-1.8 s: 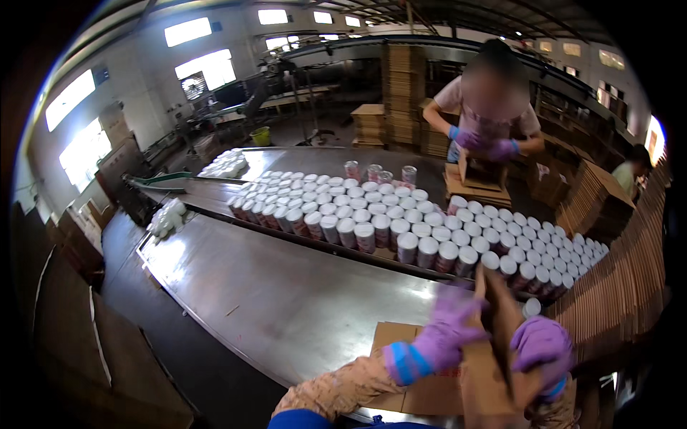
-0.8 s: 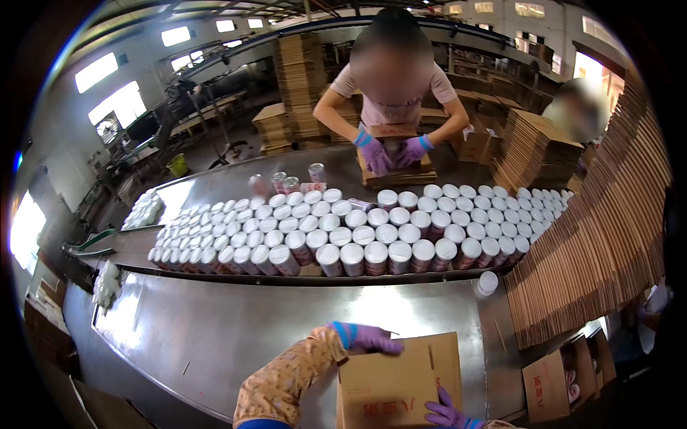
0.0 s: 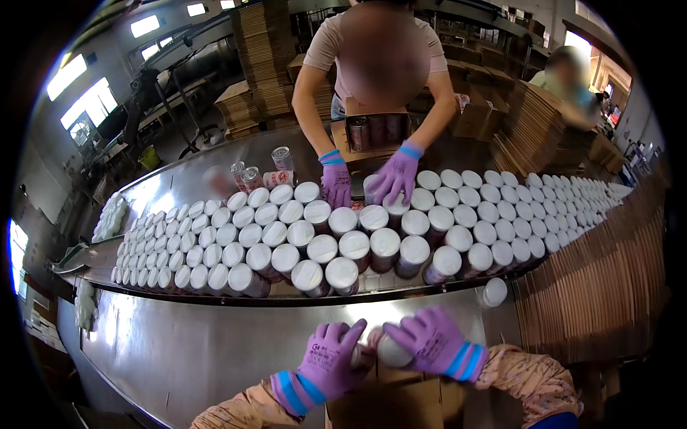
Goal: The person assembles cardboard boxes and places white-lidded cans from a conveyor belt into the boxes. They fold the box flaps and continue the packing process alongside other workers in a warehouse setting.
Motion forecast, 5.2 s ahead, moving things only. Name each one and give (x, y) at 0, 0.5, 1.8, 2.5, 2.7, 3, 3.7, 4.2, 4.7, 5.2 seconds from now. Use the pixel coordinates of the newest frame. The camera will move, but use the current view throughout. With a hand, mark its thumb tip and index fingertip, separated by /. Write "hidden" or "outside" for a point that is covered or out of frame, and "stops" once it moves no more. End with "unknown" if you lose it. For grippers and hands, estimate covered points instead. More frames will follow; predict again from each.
cardboard box with red print: (386, 405) (386, 405) outside outside outside outside hidden hidden hidden hidden
cardboard box with red print: (435, 386) (435, 386) (435, 386) (435, 386) outside (312, 424) (309, 405) (323, 428) (315, 427) (315, 425)
bunch of white-lidded cans: (381, 346) (382, 377) hidden hidden hidden hidden hidden hidden hidden hidden
bunch of white-lidded cans: hidden hidden hidden hidden hidden hidden hidden (225, 286) (225, 286) (228, 303)
left hand: (369, 361)/(365, 324) (380, 373)/(375, 357) (249, 394)/(254, 380) (443, 420)/(448, 399) (325, 423)/(324, 384) (320, 427)/(320, 413) outside (241, 416)/(239, 376) outside (243, 332)/(233, 304)
right hand: (394, 359)/(387, 322) (395, 371)/(388, 349) outside/(319, 426) outside outside outside/(383, 424) outside outside (308, 365)/(303, 333) (262, 330)/(242, 298)

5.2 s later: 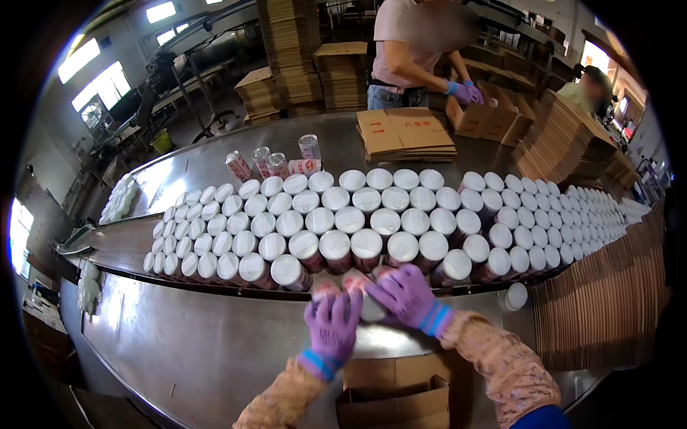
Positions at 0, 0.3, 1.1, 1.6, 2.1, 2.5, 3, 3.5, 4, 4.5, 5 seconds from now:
cardboard box with red print: (394, 408) (394, 408) (394, 408) (394, 408) (417, 427) (590, 405) (580, 427) stops
cardboard box with red print: (395, 371) (395, 371) (395, 371) (395, 371) (395, 371) (395, 371) (379, 416) (368, 411) (328, 428) outside outside
bunch of white-lidded cans: (356, 292) (389, 386) hidden hidden hidden hidden hidden hidden hidden hidden hidden
bunch of white-lidded cans: hidden hidden (345, 337) outside outside hidden hidden hidden hidden hidden hidden
left hand: (354, 323)/(353, 294) (398, 375)/(391, 369) (359, 357)/(359, 337) (372, 419)/(372, 408) (424, 414)/(418, 399) (550, 400)/(545, 384) (387, 414)/(383, 376) (383, 402)/(385, 393) outside outside/(319, 405) (363, 393)/(368, 376)
right hand: (376, 319)/(366, 286) (407, 397)/(392, 370) (390, 342)/(372, 323) (374, 419)/(380, 414) outside outside/(586, 425) outside/(426, 420) outside/(428, 418) outside outside/(380, 409) outside

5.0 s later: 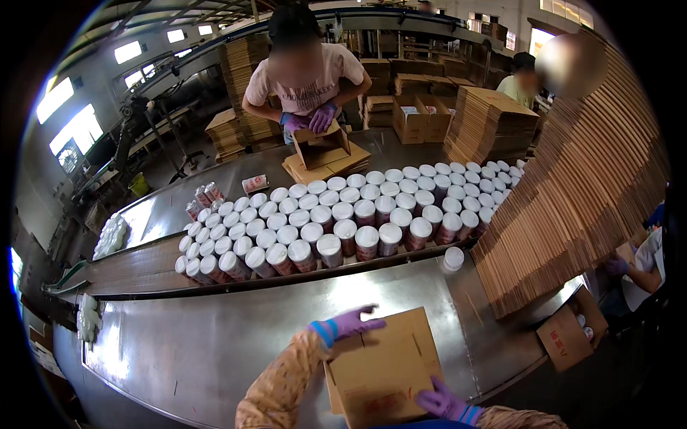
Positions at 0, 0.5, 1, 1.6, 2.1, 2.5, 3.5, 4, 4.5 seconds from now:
cardboard box with red print: (378, 375) (378, 371) (378, 371) (378, 371) (378, 371) (378, 371) (505, 367) (521, 383) (536, 370)
cardboard box with red print: (419, 338) (419, 338) (419, 338) (419, 338) (419, 338) (419, 338) (419, 338) (337, 349) (356, 390)
bunch of white-lidded cans: hidden (371, 245) (372, 327) hidden hidden hidden hidden hidden hidden
bunch of white-lidded cans: hidden hidden hidden hidden (365, 290) (382, 349) (499, 363) (517, 377) (545, 368)
left hand: (382, 326)/(382, 321) (390, 330)/(380, 296) (361, 342)/(353, 307) (353, 317)/(346, 304) (353, 299)/(357, 265) (383, 339)/(376, 342) (468, 365)/(463, 358) (358, 339)/(359, 303) (370, 378)/(369, 365)
right hand: (423, 416)/(417, 399) (372, 262)/(368, 224) (380, 339)/(365, 308) (369, 324)/(373, 309) (382, 300)/(380, 275) (389, 357)/(385, 345) (526, 403)/(545, 388) (507, 415)/(524, 409) (483, 397)/(506, 390)

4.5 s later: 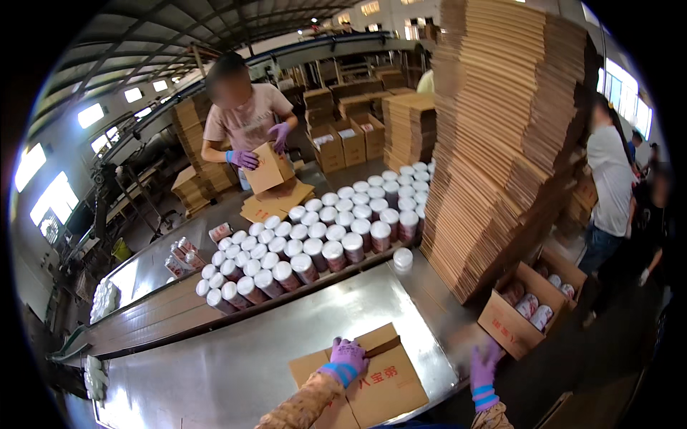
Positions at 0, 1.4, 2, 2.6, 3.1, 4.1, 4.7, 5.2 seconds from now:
cardboard box with red print: (363, 381) (339, 403) (343, 390) (343, 390) (343, 390) (343, 374) (422, 367) (523, 305)
bunch of white-lidded cans: hidden (287, 276) (285, 286) (330, 364) hidden hidden hidden hidden
bunch of white-lidded cans: hidden hidden hidden (301, 275) (298, 282) hidden (425, 362) (528, 298)
left hand: (369, 362)/(364, 352) (330, 394)/(334, 389) (290, 307)/(287, 289) (331, 367)/(335, 370) (293, 296)/(285, 276) (290, 393)/(284, 381) (392, 364)/(395, 364) (474, 313)/(477, 317)
right hand: (473, 350)/(493, 339) (397, 418)/(381, 402) (306, 299)/(291, 279) (330, 378)/(335, 372) (309, 285)/(299, 259) (311, 379)/(319, 382) (409, 390)/(409, 381) (501, 320)/(512, 303)

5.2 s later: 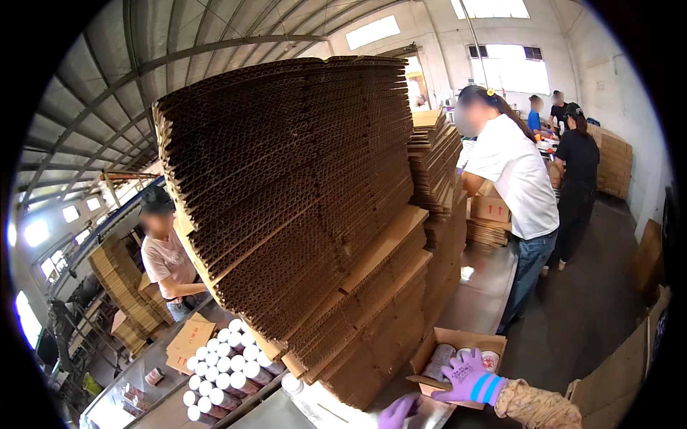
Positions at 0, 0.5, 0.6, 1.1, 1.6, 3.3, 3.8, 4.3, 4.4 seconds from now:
bundle of flattened cardboard boxes: (290, 139) (299, 133) (237, 149) (141, 285) outside outside stops
left hand: (403, 397)/(412, 396) (132, 131)/(181, 165) (110, 161)/(159, 158) (87, 347)/(92, 333) outside outside outside (248, 406)/(228, 385) (252, 416)/(235, 395)
right hand: (433, 397)/(447, 369) (416, 103)/(401, 61) (375, 56)/(375, 21) (228, 235)/(105, 154) outside outside outside (260, 407)/(240, 386) (265, 407)/(244, 389)

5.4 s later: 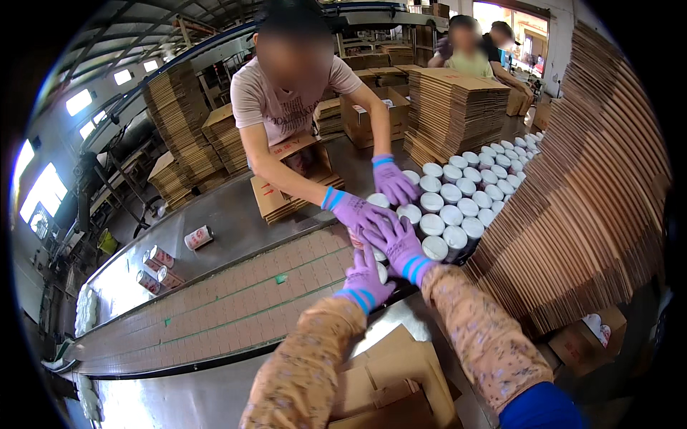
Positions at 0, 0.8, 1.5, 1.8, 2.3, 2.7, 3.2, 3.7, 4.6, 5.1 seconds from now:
cardboard box with red print: (381, 410) (381, 410) outside (566, 369) (572, 366) (572, 366) (572, 366) (572, 366) hidden hidden
cardboard box with red print: hidden hidden hidden (343, 382) (374, 401) (367, 407) outside outside (396, 423) outside
bunch of white-lidded cans: (374, 255) (398, 337) (421, 423) (565, 361) (570, 358) (570, 358) (570, 358) (570, 358) hidden hidden
left hand: (391, 284)/(365, 244) (384, 402)/(381, 392) outside (510, 344)/(500, 345) (378, 377)/(365, 361) (348, 416)/(330, 383) outside outside/(282, 426) outside/(346, 417) outside/(336, 424)
right hand: (383, 267)/(366, 230) (381, 415)/(379, 408) outside/(471, 426) (560, 404)/(569, 388) (512, 405)/(534, 372) (413, 412)/(437, 368) (424, 418)/(422, 318) (405, 399)/(399, 338) outside/(456, 364) outside/(440, 351)

